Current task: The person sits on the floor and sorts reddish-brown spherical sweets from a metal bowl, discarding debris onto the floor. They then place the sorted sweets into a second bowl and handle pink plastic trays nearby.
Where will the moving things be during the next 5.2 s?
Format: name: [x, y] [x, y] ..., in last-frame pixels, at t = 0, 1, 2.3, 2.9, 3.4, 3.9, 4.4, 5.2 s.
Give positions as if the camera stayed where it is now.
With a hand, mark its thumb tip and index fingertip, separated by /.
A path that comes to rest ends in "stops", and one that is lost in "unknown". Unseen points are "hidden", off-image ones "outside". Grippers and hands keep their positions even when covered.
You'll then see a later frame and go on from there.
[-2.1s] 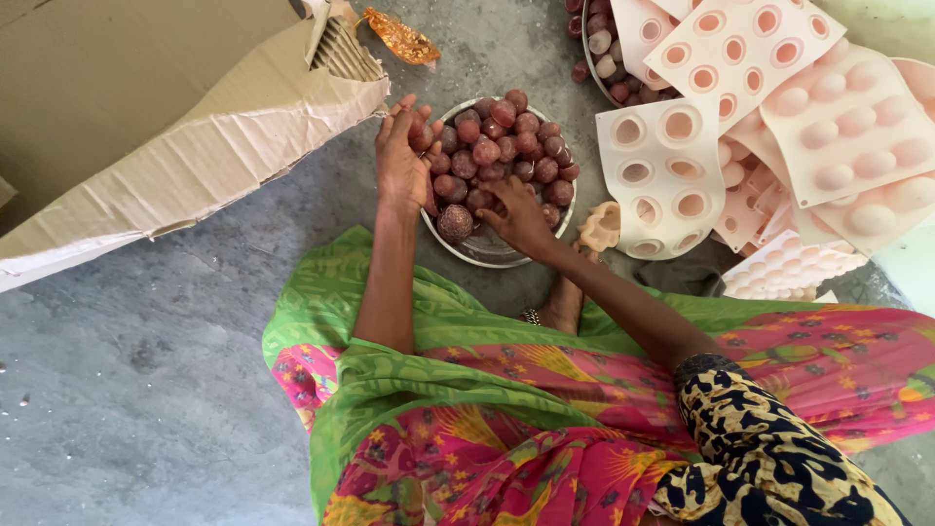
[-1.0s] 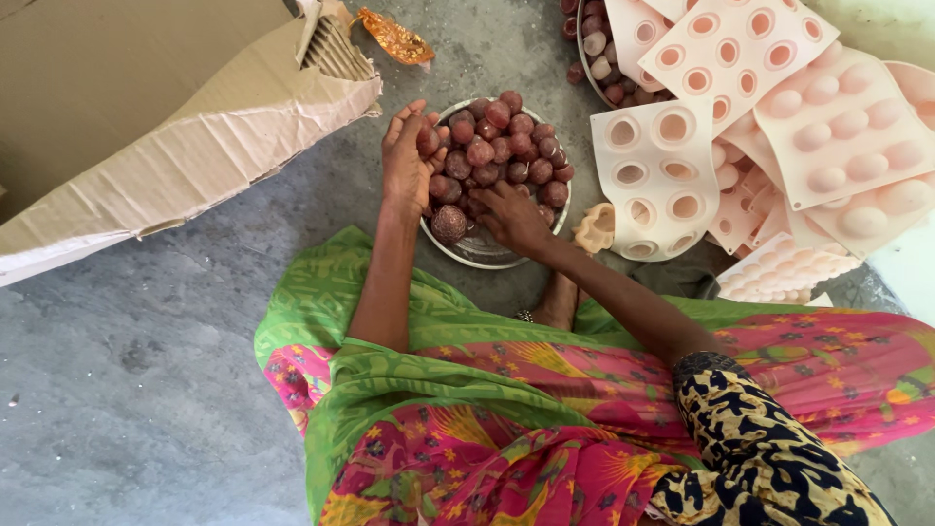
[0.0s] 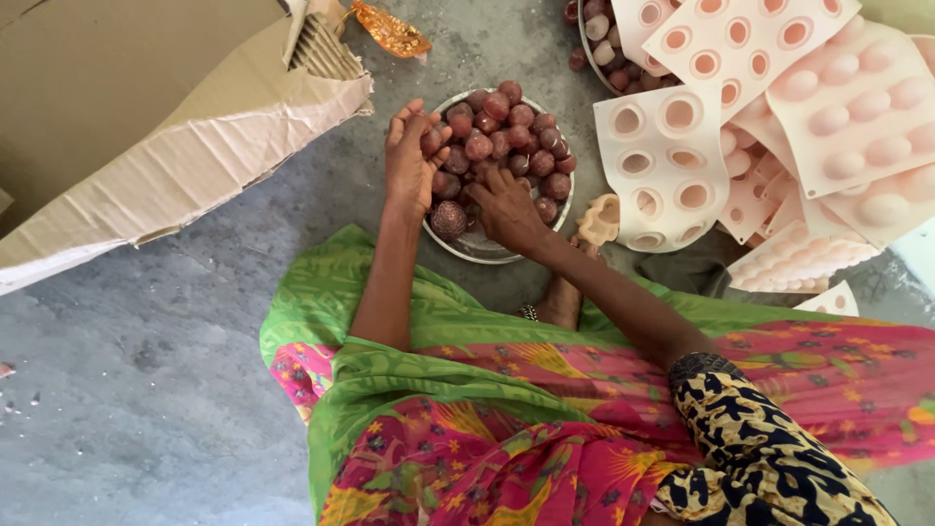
left hand: [419, 114]/[418, 102] [467, 129]/[484, 125] [460, 137]/[468, 125] [437, 121]/[450, 117] [431, 117]/[442, 109] [428, 111]/[438, 102] [427, 111]/[438, 103] [423, 90]/[433, 79]
right hand: [484, 208]/[469, 190] [491, 166]/[498, 134] [494, 182]/[497, 149] [512, 176]/[512, 146] [510, 174]/[514, 146] [509, 170]/[515, 155] [517, 154]/[527, 143] [574, 53]/[572, 44]

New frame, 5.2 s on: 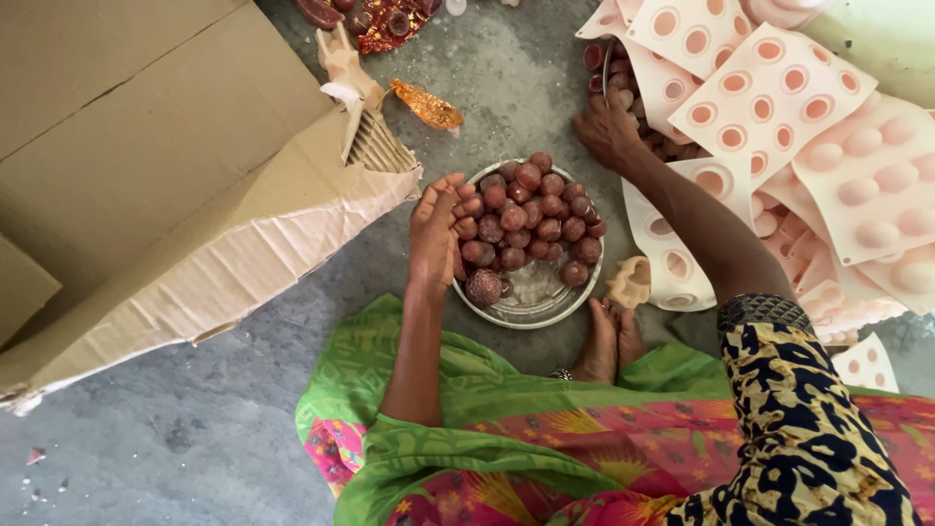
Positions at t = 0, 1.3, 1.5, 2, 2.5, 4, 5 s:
reddish-brown round sweet: hidden hidden hidden hidden hidden [473, 240] [506, 247]
hollow reddish round sweet: [593, 57] [584, 85] [583, 90] hidden hidden hidden hidden
left hand: [450, 189]/[459, 176] [450, 186]/[460, 178] [446, 189]/[455, 179] [447, 195]/[456, 185] [476, 222]/[489, 208] [448, 211]/[461, 198] [479, 223]/[492, 209]
right hand: [590, 134]/[589, 125] [575, 86]/[578, 75] [565, 131]/[556, 127] [571, 105]/[571, 83] [555, 198]/[545, 174] [560, 241]/[560, 216] [511, 270]/[513, 235]

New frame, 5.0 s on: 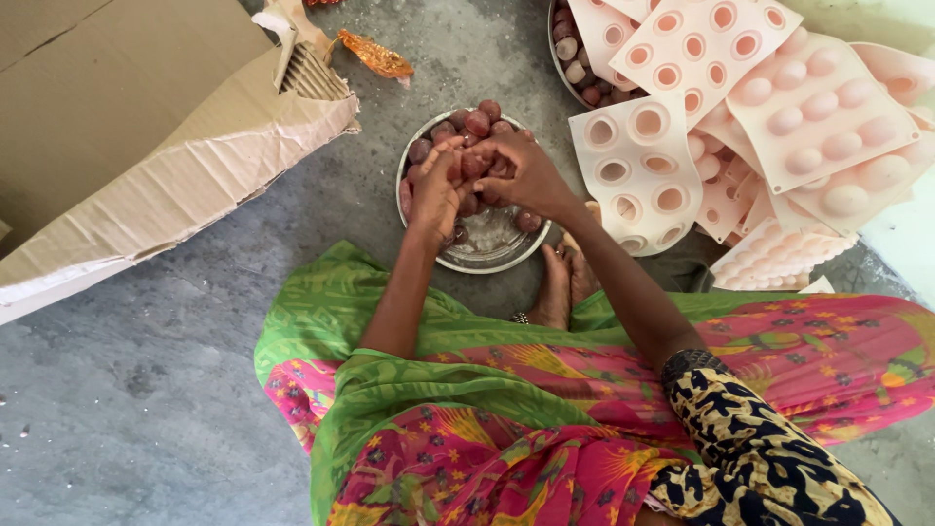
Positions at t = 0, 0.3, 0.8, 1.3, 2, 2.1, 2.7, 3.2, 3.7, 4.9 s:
reddish-brown round sweet: [472, 165] [503, 149] [530, 121] [520, 135] hidden hidden hidden hidden hidden hidden
hollow reddish round sweet: hidden [450, 170] [447, 163] [448, 158] [469, 140] [472, 137] [490, 122] [483, 130] [477, 135] hidden
left hand: [447, 151]/[460, 139] [443, 153]/[459, 141] [438, 147]/[452, 135] [438, 145]/[452, 135] [461, 158]/[473, 145] [459, 155]/[466, 142] [417, 132]/[431, 124] [414, 131]/[430, 122] [413, 132]/[427, 122] [418, 123]/[428, 120]
right hand: [478, 187]/[478, 153] [506, 160]/[499, 135] [520, 131]/[533, 110] [517, 148]/[515, 126] [471, 183]/[461, 148] [482, 162]/[479, 125] [498, 143]/[486, 107] [489, 145]/[483, 113] [493, 147]/[481, 116] outside

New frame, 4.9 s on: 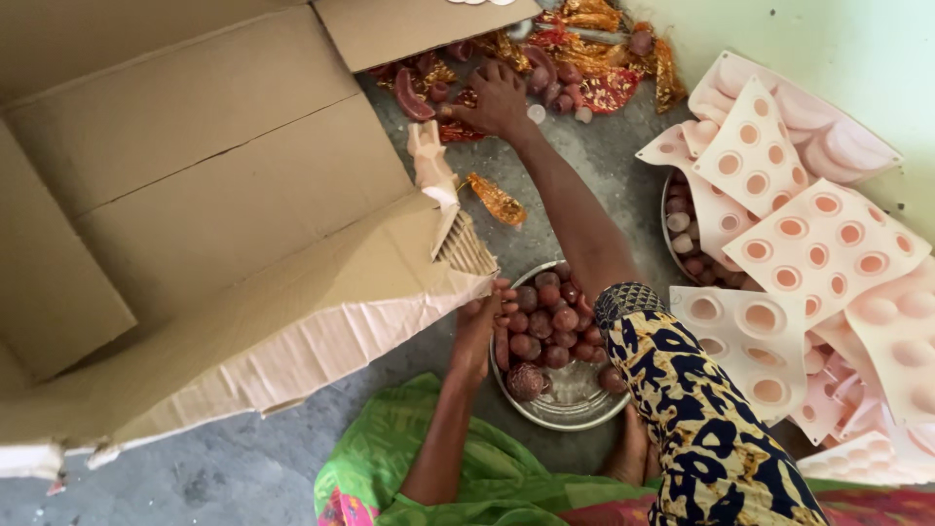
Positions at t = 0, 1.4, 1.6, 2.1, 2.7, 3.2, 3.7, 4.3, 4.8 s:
red and gold cloth scrap: [459, 127] [487, 200] stops
cup-shaped reddish sweet: hidden [529, 212] [520, 254] stops
small whitish sweet: [536, 113] [553, 217] [536, 270] stops
dark brown round sweet: hidden hidden [560, 287] [560, 287] [560, 287] [560, 287] [560, 287] [560, 287] [566, 230]
dusky brown round sweet: hidden hidden [606, 225] [582, 322] [556, 368] [536, 403] [529, 384] [536, 381] [536, 381]
left hand: [497, 290]/[506, 284] [508, 286]/[515, 281] [516, 303]/[522, 298] [535, 337]/[543, 328] [541, 335]/[554, 322] [507, 312]/[517, 302] [507, 315]/[516, 305] [470, 278]/[475, 268] [494, 263]/[501, 255]
right hand: [450, 113]/[468, 74] [553, 197]/[568, 185] [592, 249]/[605, 225] [579, 363]/[581, 323] [548, 375]/[554, 334] [538, 433]/[538, 404] [537, 413]/[542, 397] [597, 346]/[604, 332] [553, 229]/[567, 209]

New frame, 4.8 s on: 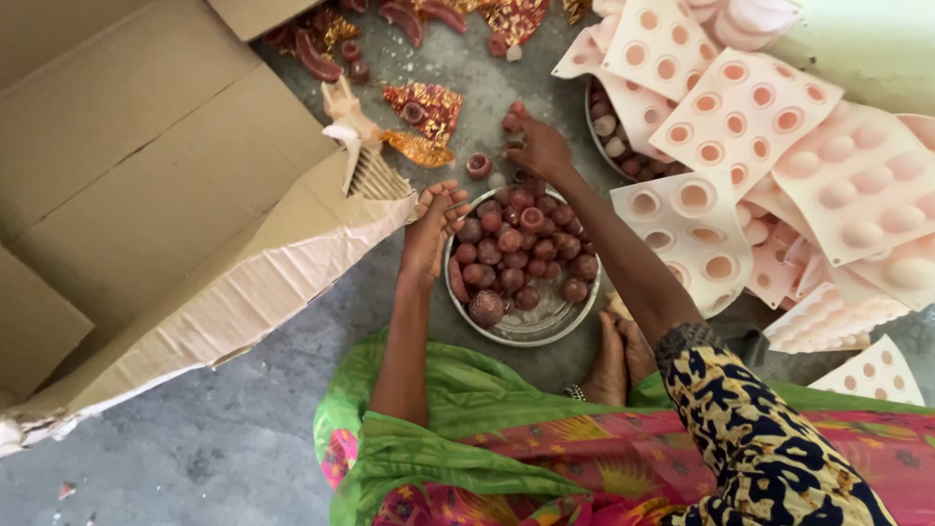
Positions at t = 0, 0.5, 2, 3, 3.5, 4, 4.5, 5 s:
dark brown round sweet: [514, 150] [557, 184] hidden hidden hidden hidden hidden hidden
reddish-brown round sweet: [521, 199] [521, 199] [521, 199] [531, 187] [559, 199] [580, 276] hidden hidden
left hand: [444, 194]/[452, 187] [446, 207]/[454, 198] [442, 215]/[450, 208] stops
right hand: [507, 155]/[518, 132] [573, 172]/[554, 165] [541, 321]/[536, 309] [528, 174]/[546, 168] [563, 180]/[559, 176] [579, 282]/[573, 264] [568, 285]/[573, 270] [562, 298]/[570, 275]

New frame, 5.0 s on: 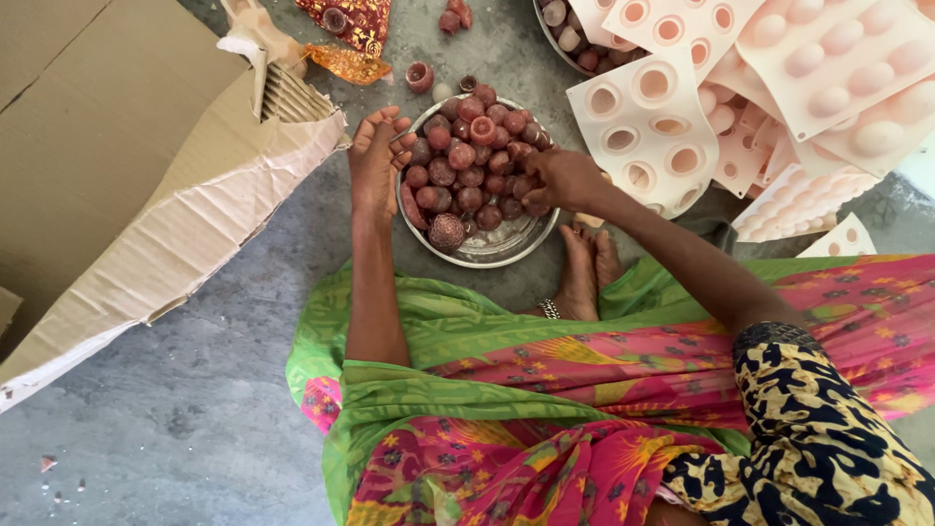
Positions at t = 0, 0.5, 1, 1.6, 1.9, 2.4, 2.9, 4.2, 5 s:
cluster of small red sweets: [454, 16] [454, 16] [454, 16] [454, 16] outside [416, 96] [444, 126] [442, 198] [442, 202]
left hand: [387, 119]/[394, 111] [388, 121]/[395, 112] [388, 120]/[395, 111] [391, 117]/[399, 107] [390, 105]/[398, 98] [380, 107]/[409, 94] [401, 116]/[427, 105] [395, 113]/[398, 100] [379, 113]/[377, 101]
right hand: [531, 199]/[537, 172] [535, 202]/[525, 163] [535, 207]/[525, 172] [513, 69]/[521, 46] [456, 18]/outside [427, 126]/[412, 85] [458, 134]/[433, 107] [460, 208]/[453, 181] [450, 183]/[436, 153]

